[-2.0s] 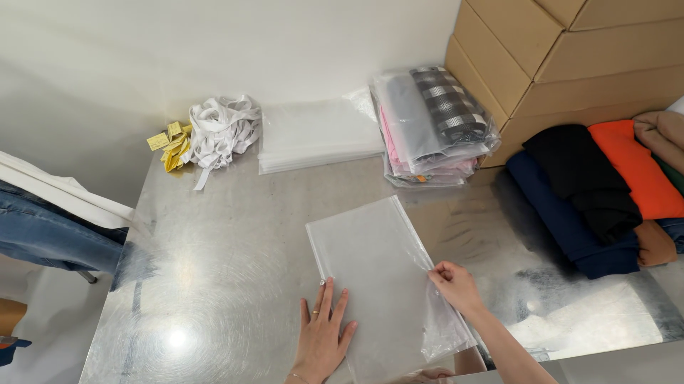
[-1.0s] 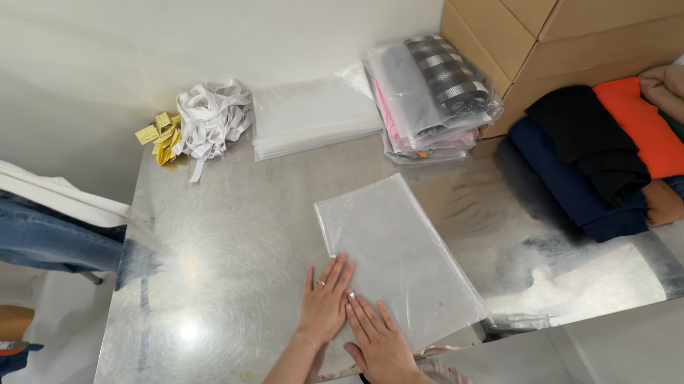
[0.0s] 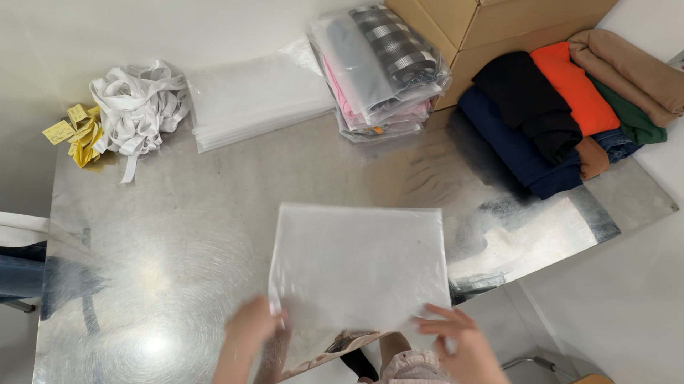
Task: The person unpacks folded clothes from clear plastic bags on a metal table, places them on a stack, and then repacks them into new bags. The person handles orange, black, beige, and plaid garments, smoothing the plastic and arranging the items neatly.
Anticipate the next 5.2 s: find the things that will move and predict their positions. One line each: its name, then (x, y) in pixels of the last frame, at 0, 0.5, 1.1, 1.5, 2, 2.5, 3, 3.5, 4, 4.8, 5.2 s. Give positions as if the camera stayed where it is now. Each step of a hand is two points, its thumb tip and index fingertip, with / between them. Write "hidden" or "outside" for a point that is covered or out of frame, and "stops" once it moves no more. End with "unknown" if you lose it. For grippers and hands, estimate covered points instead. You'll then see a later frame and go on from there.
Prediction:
folded clear plastic bag: (359, 267) (362, 282) (363, 279) (291, 217) (254, 77) (257, 90) stops
clear plastic zip bag: (378, 59) (378, 59) (378, 59) (378, 59) (378, 59) (378, 59) (378, 59) (378, 59) (382, 57) (368, 257) (350, 251)
black and white plaid garment: (395, 47) (395, 47) (395, 47) (395, 47) (395, 47) (395, 47) (395, 47) (395, 47) (403, 56) (391, 242) (359, 240)
left hand: (280, 317)/(280, 319) (275, 287)/(273, 307) (280, 287)/(276, 302) (194, 230)/(199, 234) (178, 84)/(181, 95) (241, 86)/(226, 79) (267, 108)/(257, 88) (294, 209)/(280, 184) (306, 253)/(291, 232) (321, 281)/(317, 273) (323, 267)/(331, 259)
right hand: (438, 339)/(416, 332) (440, 274)/(450, 286) (432, 269)/(447, 280) (366, 187)/(382, 186) (318, 61)/(317, 65) (273, 74)/(272, 47) (287, 90)/(275, 63) (361, 120)/(357, 96) (391, 94)/(384, 86) (423, 262)/(438, 242) (371, 256)/(371, 259)

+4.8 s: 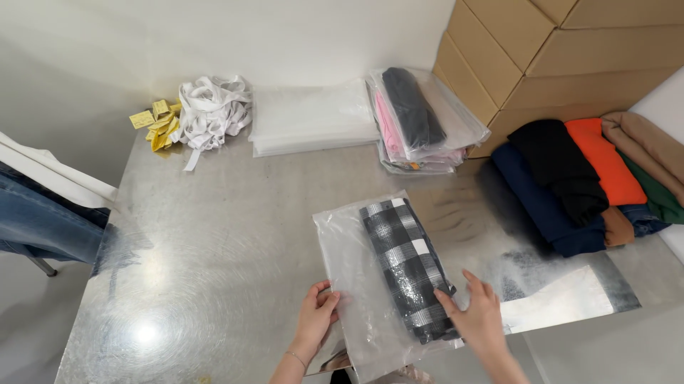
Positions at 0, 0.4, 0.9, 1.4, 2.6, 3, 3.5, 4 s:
clear plastic zip bag: (383, 279) (370, 266) (335, 290) (306, 276) (308, 260) (307, 260) (303, 261) (303, 275)
black and white plaid garment: (407, 269) (380, 257) (300, 300) (240, 275) (208, 257) stops
left hand: (335, 293)/(332, 284) (349, 272)/(352, 269) (286, 311)/(289, 306) (206, 289)/(216, 286) (350, 151)/(351, 159) (331, 146)/(335, 151) (301, 130)/(308, 134) (397, 252)/(389, 255)
right hand: (436, 293)/(453, 277) (390, 274)/(389, 277) (391, 283)/(406, 265) (406, 274)/(414, 279) (363, 182)/(370, 174) (333, 148)/(329, 160) (412, 269)/(411, 280) (416, 309)/(428, 319)

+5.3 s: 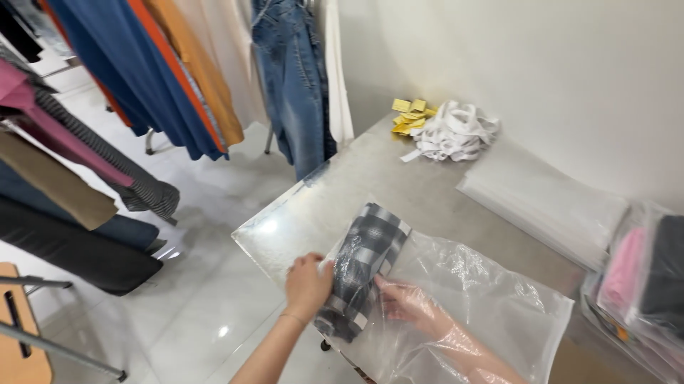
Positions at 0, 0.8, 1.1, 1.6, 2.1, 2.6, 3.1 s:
clear plastic zip bag: (438, 309) (421, 325) (388, 296) (433, 272) stops
black and white plaid garment: (361, 271) (482, 358) outside outside outside outside outside
left hand: (337, 261)/(330, 262) (328, 248)/(325, 256) (325, 233)/(317, 231) outside outside outside outside
right hand: (377, 275)/(371, 289) outside/(489, 369) outside outside outside outside outside

